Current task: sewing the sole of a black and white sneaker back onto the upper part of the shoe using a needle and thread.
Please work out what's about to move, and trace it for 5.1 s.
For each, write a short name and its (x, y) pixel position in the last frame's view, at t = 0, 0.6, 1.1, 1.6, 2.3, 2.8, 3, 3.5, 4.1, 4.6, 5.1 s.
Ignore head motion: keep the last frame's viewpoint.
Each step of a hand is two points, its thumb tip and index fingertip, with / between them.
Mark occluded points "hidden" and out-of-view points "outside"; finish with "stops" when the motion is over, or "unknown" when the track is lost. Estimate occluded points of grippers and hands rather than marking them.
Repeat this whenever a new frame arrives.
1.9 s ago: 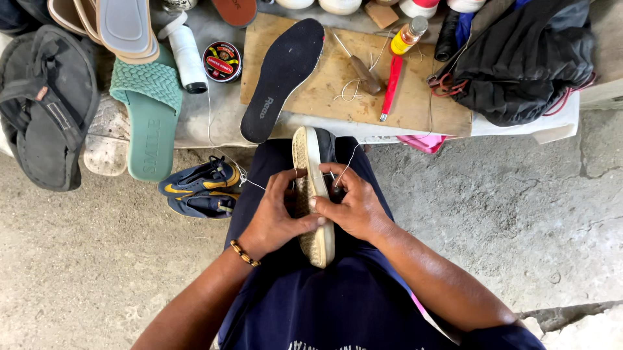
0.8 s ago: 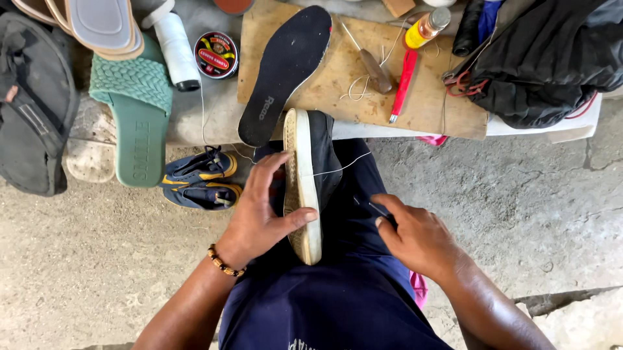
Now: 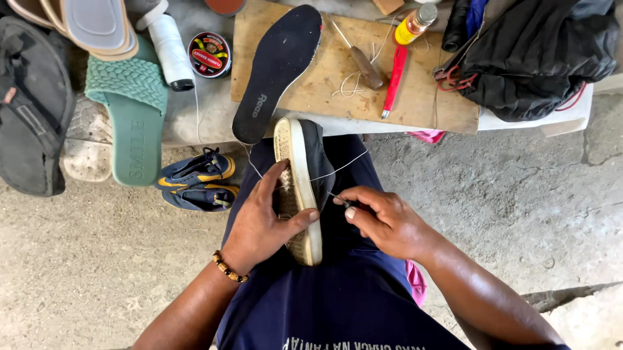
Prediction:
red-handled stitching awl: (348, 203) (330, 200) (330, 193) (330, 194) (329, 191) (330, 190) (330, 190) (325, 190) stops
left hand: (321, 213)/(287, 155) (317, 212)/(287, 150) (303, 197)/(287, 152) (304, 198)/(289, 150) (307, 196)/(290, 146) (306, 197)/(289, 146) (306, 195)/(289, 145) (307, 199)/(289, 146) stops
right hand: (348, 211)/(336, 197) (330, 206)/(315, 188) (326, 197)/(313, 178) (328, 195)/(312, 180) (330, 194)/(313, 180) (333, 194)/(313, 178) (333, 195)/(313, 180) (330, 191)/(313, 183) (326, 190)/(327, 188) (330, 200)/(324, 196) (327, 195)/(323, 188)

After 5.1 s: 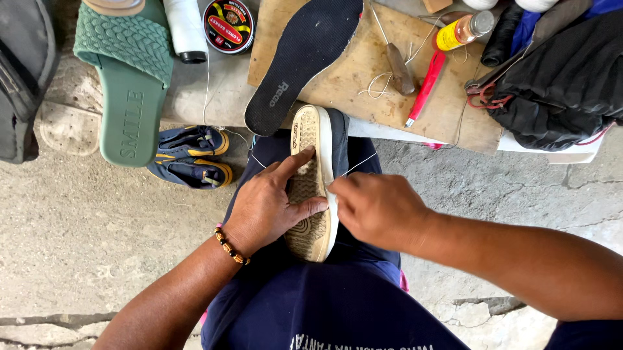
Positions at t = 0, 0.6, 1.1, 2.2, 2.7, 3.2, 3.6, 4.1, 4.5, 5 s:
red-handled stitching awl: (341, 192) (338, 189) (341, 190) (341, 189) (340, 188) (340, 188) (345, 187) (367, 191) (386, 195) (347, 193)
white sewing thread: (353, 167) (290, 182) (311, 182) (281, 171) (301, 188) (317, 187) (314, 193) (357, 165) (352, 177) (325, 177)
left hand: (324, 202)/(312, 149) (283, 189)/(284, 182) (306, 189)/(311, 176) (285, 193)/(283, 187) (287, 191)/(292, 194) (309, 209)/(311, 183) (306, 198)/(311, 195) (332, 220)/(334, 154) (333, 223)/(330, 155) (277, 177)/(257, 194)
right hand: (340, 201)/(336, 192) (337, 197)/(345, 185) (339, 197)/(344, 187) (338, 198)/(342, 186) (335, 198)/(340, 188) (333, 197)/(342, 184) (336, 195)/(351, 185) (329, 206)/(337, 191) (388, 185)/(380, 184) (310, 205)/(336, 188)

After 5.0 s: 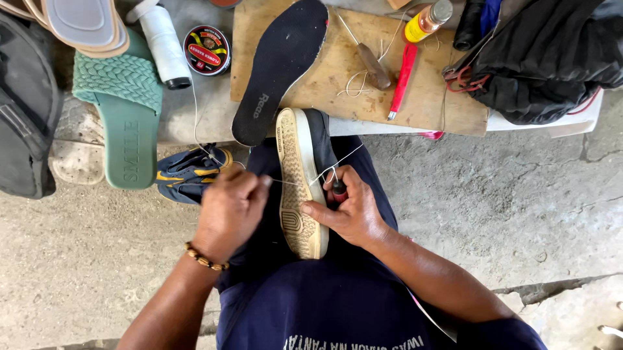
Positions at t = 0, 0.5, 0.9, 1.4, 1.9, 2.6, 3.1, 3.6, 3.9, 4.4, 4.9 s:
red-handled stitching awl: (339, 190) (344, 182) (345, 186) (340, 185) (345, 186) (373, 187) (556, 203) (347, 184) (413, 148) (379, 168) (339, 192)
white sewing thread: (317, 178) (278, 182) (323, 183) (323, 181) (325, 183) (338, 181) (379, 167) (338, 174) (353, 163) (338, 185) (337, 176)
left hand: (270, 183)/(253, 201) (231, 178)/(219, 181) (284, 199)/(283, 173) (284, 194)/(282, 170) (288, 194)/(290, 172) (291, 197)/(293, 177) (288, 199)/(289, 181) (288, 196)/(289, 183) (285, 195)/(285, 187) (298, 205)/(290, 206) (302, 198)/(294, 184)
right hand: (303, 206)/(328, 187) (333, 192)/(335, 176) (338, 189)/(327, 178) (337, 187)/(330, 176) (347, 189)/(339, 180) (362, 198)/(346, 199) outside/(574, 161) (339, 174)/(332, 171) (401, 144)/(403, 125) (342, 184)/(340, 186) (306, 194)/(339, 187)

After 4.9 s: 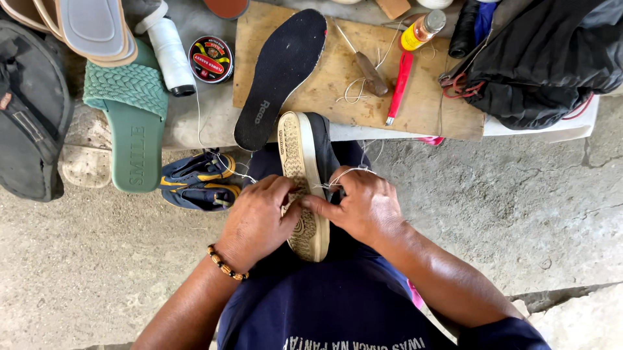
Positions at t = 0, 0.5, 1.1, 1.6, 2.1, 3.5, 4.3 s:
black and white sneaker: (307, 185) (305, 184) (307, 192) (302, 202) (308, 211) (310, 218) (309, 217)
red-handled stitching awl: (337, 195) (333, 193) (345, 201) (348, 214) (351, 225) (346, 235) (341, 227)
white sewing thread: (335, 180) (308, 189) (342, 183) (340, 194) (344, 196) (347, 195) (278, 212)
left hand: (301, 202)/(293, 187) (258, 187)/(242, 197) (324, 231)/(293, 175) (324, 237)/(282, 177) (330, 238)/(290, 180) (336, 249)/(302, 198) (283, 222)/(263, 221)
right hand: (304, 197)/(337, 190) (309, 199)/(334, 193) (326, 202)/(327, 181) (327, 215)/(321, 200) (343, 237)/(344, 214) (346, 243)/(336, 225) (333, 234)/(327, 218)

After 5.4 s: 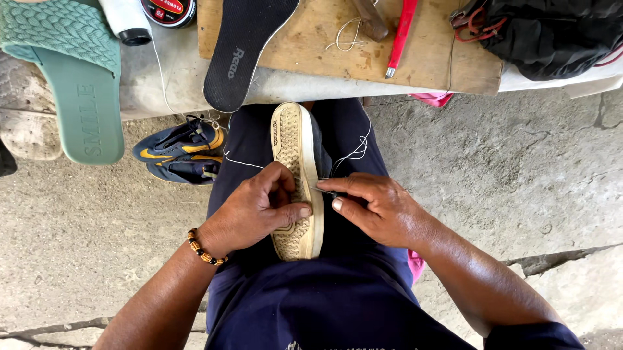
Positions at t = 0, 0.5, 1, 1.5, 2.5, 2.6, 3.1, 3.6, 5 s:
red-handled stitching awl: (343, 196) (340, 189) (336, 188) (332, 187) (331, 185) (334, 182) (325, 181) (323, 180) (333, 179)
white sewing thread: (348, 157) (348, 157) (348, 157) (348, 157) (348, 157) (348, 157) (266, 167) (287, 190) (317, 174)
left hand: (308, 210)/(293, 190) (308, 204)/(293, 188) (313, 208)/(295, 192) (318, 208)/(294, 192) (313, 206)/(292, 188) (306, 191)/(288, 168) (270, 189)/(274, 185) (274, 195)/(281, 196) (324, 211)/(314, 144)
right hand: (334, 200)/(315, 180) (334, 192)/(317, 177) (336, 187)/(320, 184) (332, 193)/(324, 191) (326, 195)/(324, 183) (328, 193)/(326, 181) (324, 187)/(333, 180) (324, 183)/(333, 178) (326, 182)/(324, 184)

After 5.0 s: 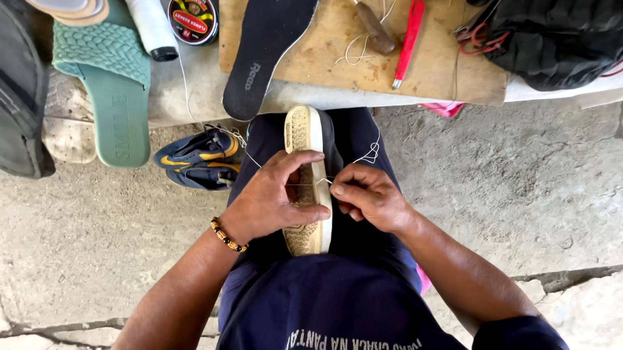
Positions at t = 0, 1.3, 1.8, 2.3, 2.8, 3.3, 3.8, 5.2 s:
black and white sneaker: (311, 181) (308, 183) (308, 182) (311, 182) (309, 230) (307, 223) (307, 183) (307, 180)
red-handled stitching awl: (340, 187) (340, 184) (345, 183) (382, 200) (428, 201) (495, 202) (598, 203) (336, 187)
white sewing thread: (324, 181) (279, 176) (328, 178) (345, 189) (353, 159) (365, 146) (408, 156) (336, 173)
left hand: (330, 215)/(322, 153) (239, 171)/(228, 186) (275, 187)/(272, 161) (314, 189)/(319, 168) (362, 174)/(368, 158) (361, 171)/(360, 175) (294, 166)/(294, 151) (279, 186)/(260, 186)
right hand: (333, 190)/(331, 191) (331, 193)/(335, 180) (342, 187)/(334, 175) (372, 210)/(354, 211) (333, 182)/(351, 198) (358, 169)/(346, 151) outside/(618, 165) (309, 194)/(339, 187)

